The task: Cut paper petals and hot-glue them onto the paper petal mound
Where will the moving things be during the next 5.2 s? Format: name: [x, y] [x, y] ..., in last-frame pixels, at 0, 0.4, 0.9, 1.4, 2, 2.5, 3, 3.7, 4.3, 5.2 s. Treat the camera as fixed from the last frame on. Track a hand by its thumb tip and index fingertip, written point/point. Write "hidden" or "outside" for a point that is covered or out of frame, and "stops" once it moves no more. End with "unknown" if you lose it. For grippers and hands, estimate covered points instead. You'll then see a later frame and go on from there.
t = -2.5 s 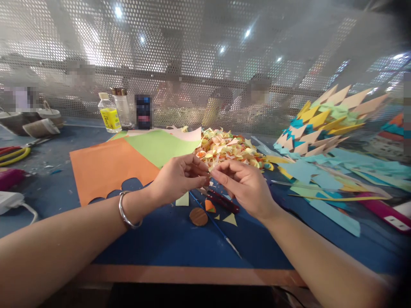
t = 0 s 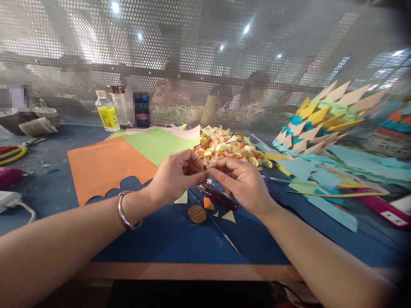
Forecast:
small pale green paper strip: [207, 171] [208, 170] [208, 169] [207, 171] [209, 171] [207, 170] [208, 170] [207, 171] [205, 171] [198, 165]
left hand: [209, 177]/[201, 170] [211, 177]/[203, 171] [209, 177]/[202, 170] [212, 178]/[202, 172] [212, 184]/[205, 175] [212, 178]/[203, 171] [212, 177]/[203, 170] [211, 178]/[203, 172] [210, 178]/[202, 170] [199, 161]/[193, 159]
right hand: [209, 171]/[210, 175] [210, 169]/[211, 175] [209, 170]/[211, 177] [209, 172]/[210, 177] [210, 171]/[211, 175] [211, 169]/[212, 177] [210, 169]/[212, 176] [208, 172]/[210, 177] [210, 169]/[211, 175] [210, 181]/[210, 186]

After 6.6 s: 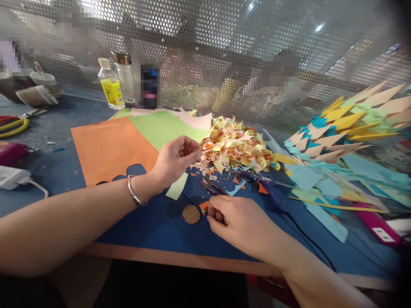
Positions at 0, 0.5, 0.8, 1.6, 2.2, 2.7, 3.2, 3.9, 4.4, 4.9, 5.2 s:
small pale green paper strip: [201, 154] [196, 153] [198, 155] [198, 155] [204, 178] [202, 184] [206, 184] [206, 186] [207, 183] stops
orange and green paper petal: [204, 208] [204, 208] [210, 205] [220, 216] stops
thin blue craft tool: [222, 229] [222, 229] [221, 231] [221, 204] [220, 186] hidden hidden hidden hidden hidden hidden
left hand: [203, 154]/[198, 150] [199, 150]/[193, 146] [201, 152]/[195, 148] [201, 152]/[196, 150] [210, 180]/[211, 176] [216, 177]/[204, 183] [211, 179]/[211, 181] [210, 183]/[214, 176] [213, 177]/[213, 172] [210, 181]/[209, 175] [208, 183]/[207, 175]
right hand: [215, 216]/[216, 222] [225, 209]/[225, 212] [216, 214]/[216, 218] [230, 203]/[234, 207] [230, 192]/[234, 194] [227, 195]/[230, 198] [227, 195]/[228, 198] [224, 191]/[228, 198] [224, 192]/[228, 199] [222, 191]/[227, 197] [221, 189]/[225, 195]

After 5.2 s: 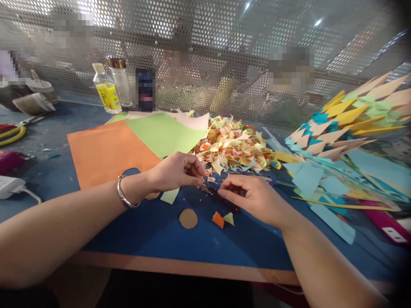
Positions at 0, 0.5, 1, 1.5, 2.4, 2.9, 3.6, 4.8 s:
small pale green paper strip: [204, 184] [204, 185] [203, 185] [204, 184] [205, 173] [210, 181] [212, 177] [211, 176]
left hand: [205, 185]/[204, 178] [207, 182]/[204, 174] [206, 182]/[203, 171] [206, 184]/[206, 166] [206, 171]/[199, 155] [214, 187]/[209, 162] [214, 183]/[207, 160] [212, 182]/[209, 165]
right hand: [219, 191]/[223, 197] [221, 189]/[225, 197] [220, 189]/[224, 196] [222, 187]/[225, 196] [227, 179]/[229, 184] [214, 185]/[211, 184] [215, 181]/[213, 182] [214, 182]/[212, 184]

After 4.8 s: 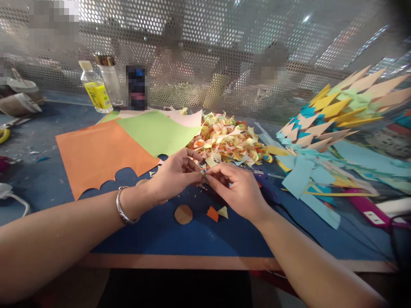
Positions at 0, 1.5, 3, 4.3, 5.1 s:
small pale green paper strip: [204, 172] hidden [196, 187] stops
orange and green paper petal: [213, 214] hidden [208, 167] [209, 172] [208, 174]
left hand: [205, 178]/[201, 162] [211, 207]/[212, 212] [203, 173]/[206, 171] [210, 173]/[202, 163] [207, 176]/[204, 163]
right hand: [207, 178]/[206, 180] [209, 184]/[207, 186] [209, 175]/[207, 171] [214, 174]/[209, 173] [213, 176]/[209, 176]

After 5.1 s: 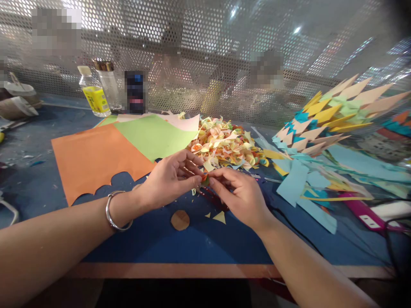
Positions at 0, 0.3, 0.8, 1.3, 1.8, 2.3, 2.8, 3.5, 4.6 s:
left hand: [204, 181]/[202, 168] [197, 181]/[201, 169] [196, 181]/[201, 169] [195, 182]/[200, 173] [196, 182]/[199, 172] [196, 183]/[198, 173] [197, 182]/[200, 176] [198, 181]/[202, 178] [204, 179]/[199, 178]
right hand: [210, 181]/[206, 180] [207, 182]/[204, 180] [206, 182]/[203, 179] [205, 183]/[202, 181] [206, 183]/[203, 181] [205, 185]/[202, 181] [203, 185]/[202, 181] [202, 186]/[202, 181] [206, 184]/[204, 181]

